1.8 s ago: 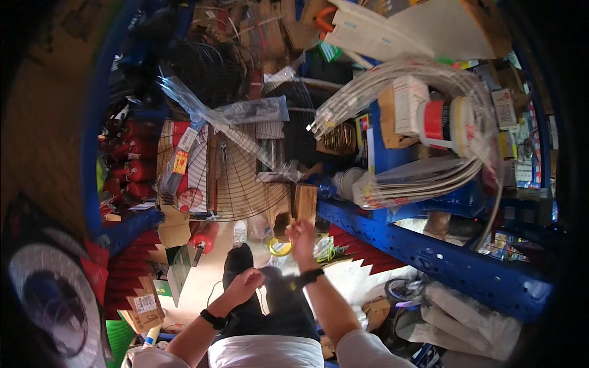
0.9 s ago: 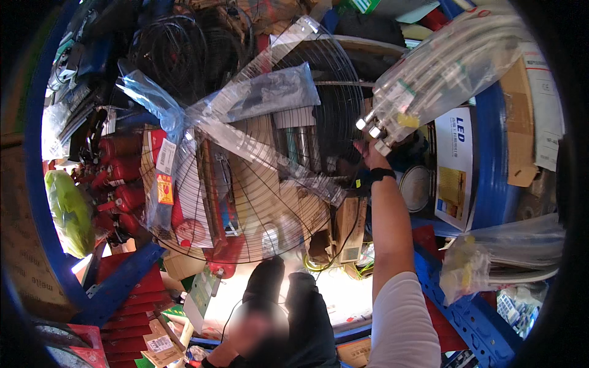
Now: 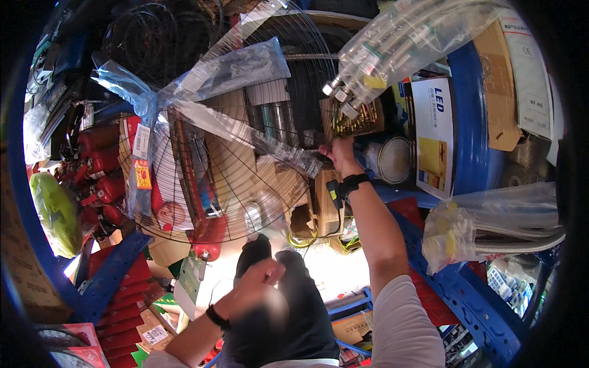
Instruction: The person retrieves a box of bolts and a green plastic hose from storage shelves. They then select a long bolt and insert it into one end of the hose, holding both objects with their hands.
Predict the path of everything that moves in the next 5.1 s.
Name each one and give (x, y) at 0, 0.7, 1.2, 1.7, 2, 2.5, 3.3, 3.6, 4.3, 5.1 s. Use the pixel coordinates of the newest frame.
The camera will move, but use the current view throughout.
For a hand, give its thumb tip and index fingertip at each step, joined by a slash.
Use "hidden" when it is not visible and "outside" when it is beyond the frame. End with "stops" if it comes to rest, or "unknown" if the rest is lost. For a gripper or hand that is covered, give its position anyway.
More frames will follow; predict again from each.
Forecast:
cardboard box of brass-colored bolts: (355, 117) (346, 120) (344, 125) (356, 123) (360, 120) (355, 116) (324, 129) (310, 146) (297, 200) (312, 238)
left hand: (280, 272)/(280, 272) (327, 173)/(326, 163) (321, 146)/(317, 134) (342, 142)/(329, 130) (345, 147)/(331, 132) (339, 139)/(324, 127) (327, 161)/(305, 150) (317, 183)/(311, 172) (292, 222)/(279, 206) (291, 243)/(282, 223)
right hand: (335, 135)/(338, 131) (327, 141)/(326, 142) (336, 141)/(333, 142) (397, 118)/(402, 116) (397, 117)/(402, 122) (388, 111)/(392, 113) (366, 97)/(366, 89) (351, 109)/(352, 99) (338, 165)/(338, 162) (349, 226)/(351, 224)

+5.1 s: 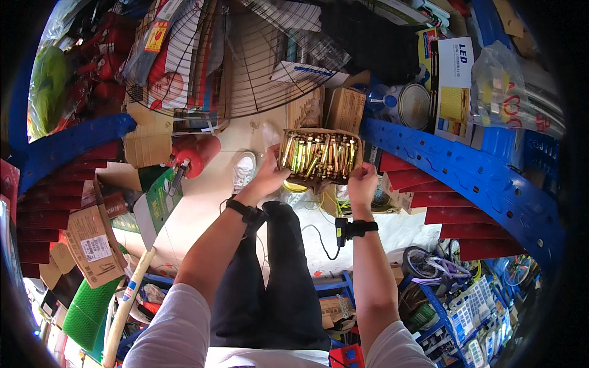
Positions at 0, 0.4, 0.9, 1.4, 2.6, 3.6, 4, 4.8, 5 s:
cardboard box of brass-colored bolts: (319, 156) (319, 157) (317, 157) (308, 161) (344, 325) outside outside (405, 354) (425, 342)
left hand: (288, 171)/(283, 146) (285, 164)/(282, 143) (284, 164)/(280, 144) (274, 169)/(275, 148) (282, 347)/(313, 285) outside/(384, 355) outside/(387, 354) (419, 349)/(419, 340) (440, 336)/(441, 324)
right hand: (357, 167)/(358, 166) (356, 169)/(358, 164) (352, 165)/(350, 159) (339, 173)/(339, 166) (377, 342)/(380, 325) outside outside outside/(385, 364) (411, 355)/(408, 352)

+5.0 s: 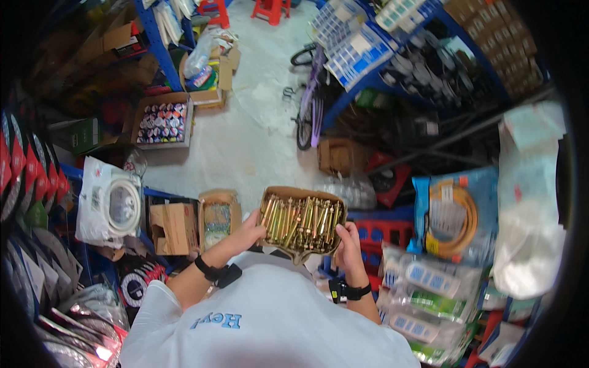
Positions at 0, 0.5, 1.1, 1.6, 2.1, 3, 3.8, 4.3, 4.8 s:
cardboard box of brass-colored bolts: (302, 222) (234, 106) (273, 21) outside outside outside outside outside outside
left hand: (265, 230)/(270, 207) (217, 151)/(216, 137) (251, 49)/(253, 47) (259, 12)/(262, 15) outside outside outside outside outside
right hand: (339, 225)/(339, 224) (278, 108)/(280, 111) (300, 38)/(301, 43) (303, 15)/(305, 18) outside outside outside outside outside

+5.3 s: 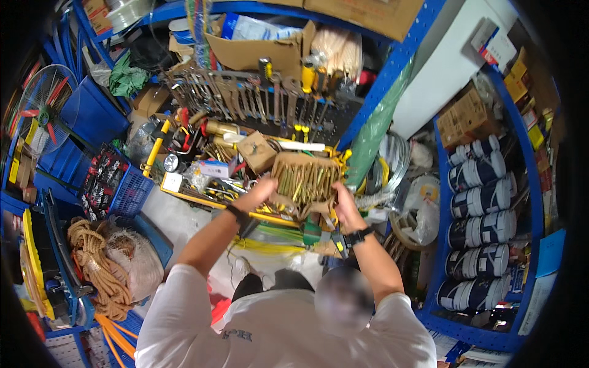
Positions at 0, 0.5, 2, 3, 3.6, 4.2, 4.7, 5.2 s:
small black case with white label: hidden hidden (266, 182) (205, 283) (154, 295) (132, 265) (119, 254) (107, 246)
left hand: (279, 182)/(282, 182) (278, 176)/(280, 178) (267, 193)/(263, 198) (215, 291)/(214, 289) (180, 301)/(173, 286) (153, 272)/(158, 265) (139, 268)/(144, 260) (126, 259)/(127, 246)
right hand: (333, 183)/(331, 184) (327, 176)/(323, 177) (340, 212)/(337, 209) (229, 271)/(229, 268) (176, 286)/(178, 282) (151, 261)/(143, 248) (134, 256)/(130, 242) (123, 248)/(121, 230)

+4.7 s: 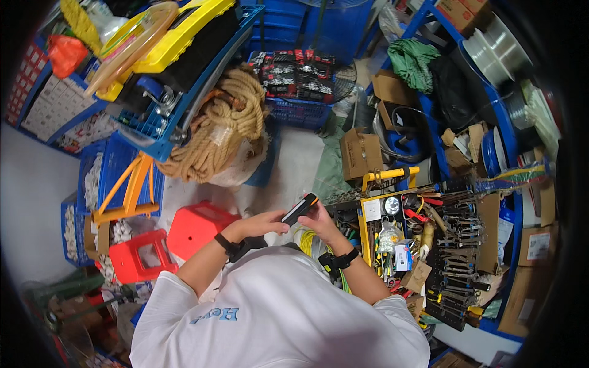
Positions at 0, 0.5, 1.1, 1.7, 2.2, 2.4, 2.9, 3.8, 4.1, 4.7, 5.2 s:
small black case with white label: (299, 210) (300, 189) (358, 168) (372, 123) (368, 119) (375, 117) hidden hidden hidden hidden hidden
left hand: (287, 230)/(292, 223) (284, 203)/(292, 188) (345, 178)/(351, 173) (369, 121)/(368, 131) (371, 118)/(364, 125) (380, 117)/(372, 124) (385, 112)/(381, 115) (344, 149)/(342, 150) (352, 161)/(350, 162) (399, 158)/(391, 170) (431, 157)/(413, 174)
right hand: (299, 219)/(304, 197) (297, 197)/(310, 178) (351, 175)/(370, 164) (386, 191)/(386, 184) (378, 185)/(382, 182) (373, 177)/(376, 177) (368, 167)/(371, 167) (367, 180)/(371, 168) (356, 187)/(361, 177) (408, 156)/(421, 154) (407, 106)/(421, 105)

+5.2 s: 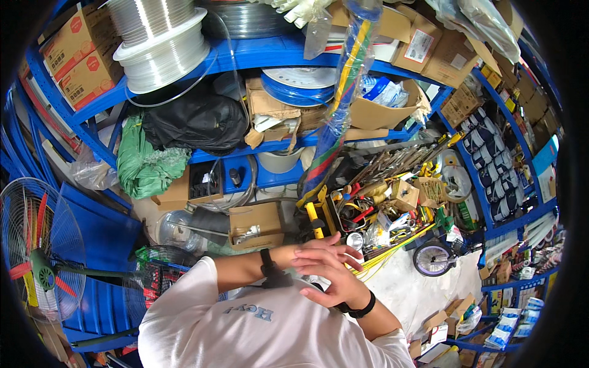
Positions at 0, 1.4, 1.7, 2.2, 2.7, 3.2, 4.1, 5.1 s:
plastic container with pale blue lid: hidden hidden hidden hidden (234, 97) (222, 91) (207, 126) (209, 146)
left hand: (339, 231)/(361, 259) (228, 130)/(226, 131) (230, 98)/(225, 98) (237, 85)/(231, 81) (225, 82)/(221, 77) (212, 87)/(209, 81) (197, 157)/(198, 153) (189, 179)/(190, 176)
right hand: (303, 290)/(300, 270) (353, 269)/(354, 257) (356, 269)/(357, 258) (338, 251)/(344, 242) (333, 240)/(339, 231) (333, 245)/(338, 235) (248, 166)/(248, 152) (227, 119)/(227, 120)

